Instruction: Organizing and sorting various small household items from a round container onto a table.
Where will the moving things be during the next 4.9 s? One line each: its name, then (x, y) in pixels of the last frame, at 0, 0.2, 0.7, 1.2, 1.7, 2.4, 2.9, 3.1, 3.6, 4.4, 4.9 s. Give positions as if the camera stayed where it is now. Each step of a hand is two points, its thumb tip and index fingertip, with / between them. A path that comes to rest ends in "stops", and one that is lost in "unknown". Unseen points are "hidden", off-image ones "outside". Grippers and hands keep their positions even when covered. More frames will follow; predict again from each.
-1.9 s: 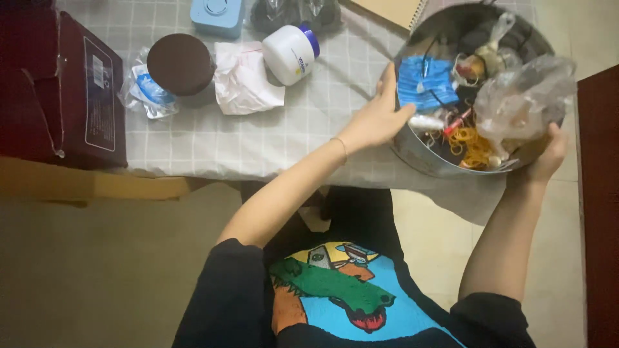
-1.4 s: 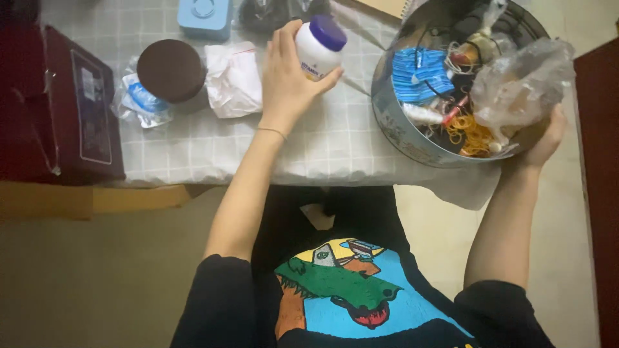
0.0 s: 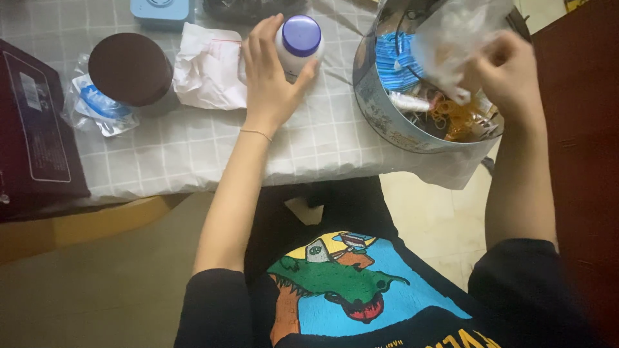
white bottle with purple cap: (300, 46) (302, 60) stops
clear plastic bag of rubber bands: (459, 43) (497, 31) (326, 130) (326, 125) (327, 121) (320, 126) (329, 125) (343, 125) (343, 124) (323, 129) (323, 131)
left hand: (316, 65)/(278, 17) (335, 67)/(303, 23) (302, 121)/(297, 111) (313, 123)/(301, 89) (304, 113)/(299, 104) (297, 117)/(301, 106) (321, 123)/(312, 120) (313, 118)/(307, 119) stops
right hand: (482, 63)/(486, 65) (527, 27)/(526, 24) (356, 120)/(377, 66) (336, 128)/(326, 116) (339, 116)/(345, 115) (317, 130)/(322, 99) (331, 129)/(336, 109) (406, 127)/(403, 124) (472, 105)/(483, 95) (320, 115)/(322, 108) (322, 124)/(320, 118)

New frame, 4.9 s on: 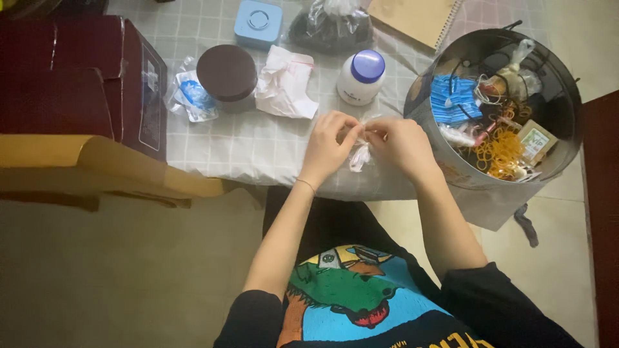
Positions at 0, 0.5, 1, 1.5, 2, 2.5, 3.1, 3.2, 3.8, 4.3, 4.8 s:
clear plastic bag of rubber bands: (367, 143) (372, 144) (382, 145) (381, 146) (382, 147) (384, 149) (385, 144) (374, 148) (385, 143) (383, 148) (383, 149)
right hand: (368, 136)/(366, 131) (388, 136)/(389, 128) (499, 164)/(508, 154) (536, 147)/(541, 142) (529, 134)/(531, 131) (498, 148)/(511, 137) (457, 127)/(458, 130) (390, 139)/(389, 134) (480, 126)/(469, 121) (515, 140)/(525, 136) (502, 127)/(502, 127)

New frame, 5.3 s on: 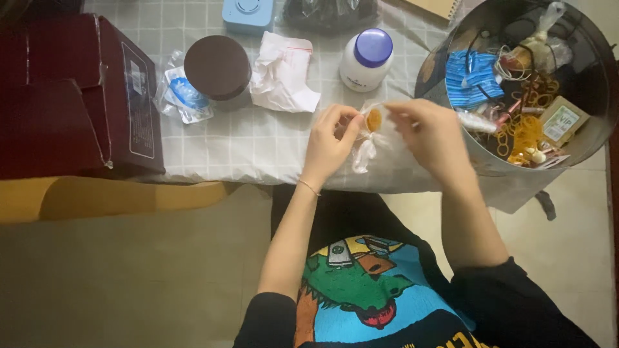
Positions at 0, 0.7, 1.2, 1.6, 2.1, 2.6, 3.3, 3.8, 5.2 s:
clear plastic bag of rubber bands: (379, 135) (391, 135) (392, 136) (373, 136) (390, 138) (388, 137) (385, 123) (383, 125) (389, 124)
small bunch of yellow rubber bands: hidden (534, 113) (448, 116) (373, 118) hidden hidden hidden hidden hidden
left hand: (360, 118)/(356, 118) (361, 119)/(355, 121) (362, 120)/(357, 120) (358, 118)/(354, 117) (360, 120)/(356, 119) (358, 120)/(353, 120) (346, 110)/(344, 109) (347, 109)/(345, 108) (362, 111)/(367, 100)
right hand: (396, 122)/(389, 107) (554, 120)/(560, 111) (585, 103)/(580, 100) (379, 122)/(376, 117) (539, 110)/(543, 100) (552, 105)/(557, 105) (520, 114)/(534, 89) (554, 85)/(562, 72) (534, 108)/(537, 103)

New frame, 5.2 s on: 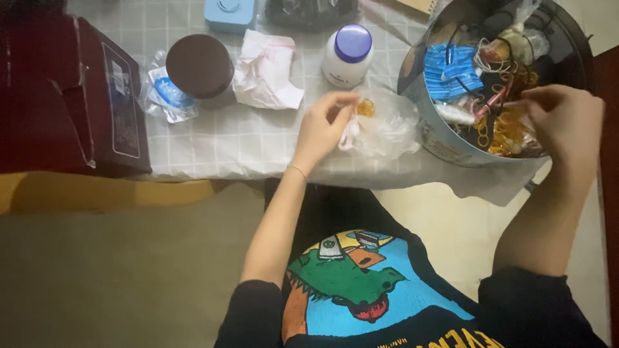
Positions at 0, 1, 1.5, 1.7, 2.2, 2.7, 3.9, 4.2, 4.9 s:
clear plastic bag of rubber bands: (379, 123) (342, 122) (364, 123) (363, 122) (354, 126) (361, 126) (339, 130) (338, 129) (356, 139)
left hand: (353, 110)/(357, 100) (316, 98)/(306, 87) (325, 102)/(320, 94) (324, 102)/(320, 96) (327, 106)/(322, 100) (327, 106)/(322, 103) (322, 107)/(317, 103) (322, 104)/(315, 103) (330, 107)/(325, 102)
right hand: (521, 107)/(524, 102) (342, 114)/(342, 113) (520, 91)/(518, 84) (514, 92)/(518, 89) (366, 112)/(364, 105) (532, 122)/(536, 114) (340, 118)/(342, 111) (356, 136)/(350, 128) (393, 140)/(386, 124)

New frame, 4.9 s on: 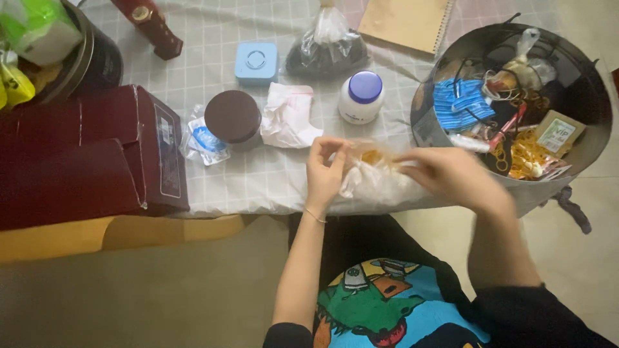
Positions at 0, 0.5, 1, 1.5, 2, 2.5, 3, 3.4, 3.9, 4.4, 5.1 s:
clear plastic bag of rubber bands: (375, 174) (378, 168) (378, 171) (371, 166) (376, 166) (367, 170) (382, 168) (384, 172) (364, 175) (372, 164) (388, 168)
right hand: (409, 173)/(401, 159) (527, 150)/(532, 141) (538, 132)/(541, 130) (375, 154)/(372, 145) (397, 163)/(398, 156) (365, 158)/(360, 152) (528, 119)/(516, 107) (522, 144)/(528, 135) (369, 162)/(365, 157) (382, 153)/(375, 147) (529, 151)/(531, 144)

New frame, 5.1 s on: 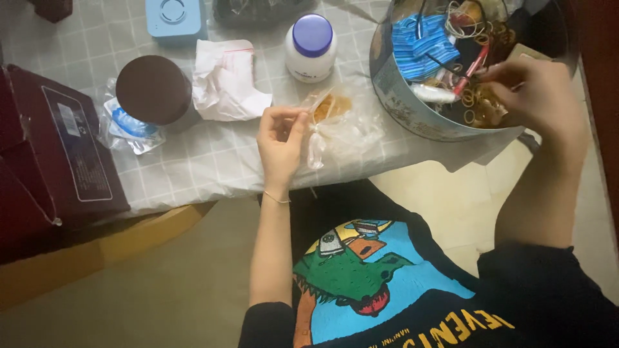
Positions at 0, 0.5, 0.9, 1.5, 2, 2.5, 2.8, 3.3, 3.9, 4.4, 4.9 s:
clear plastic bag of rubber bands: (343, 126) (314, 130) (334, 118) (339, 121) (327, 128) (344, 120) (349, 122) (349, 120) (346, 119) (324, 119) (348, 117)
right hand: (491, 85)/(493, 76) (307, 119)/(305, 109) (369, 95)/(354, 90) (468, 92)/(475, 84) (325, 120)/(322, 108) (406, 85)/(394, 79) (505, 80)/(517, 69) (531, 58)/(534, 52) (509, 56)/(504, 49) (324, 107)/(324, 104) (527, 19)/(517, 4)

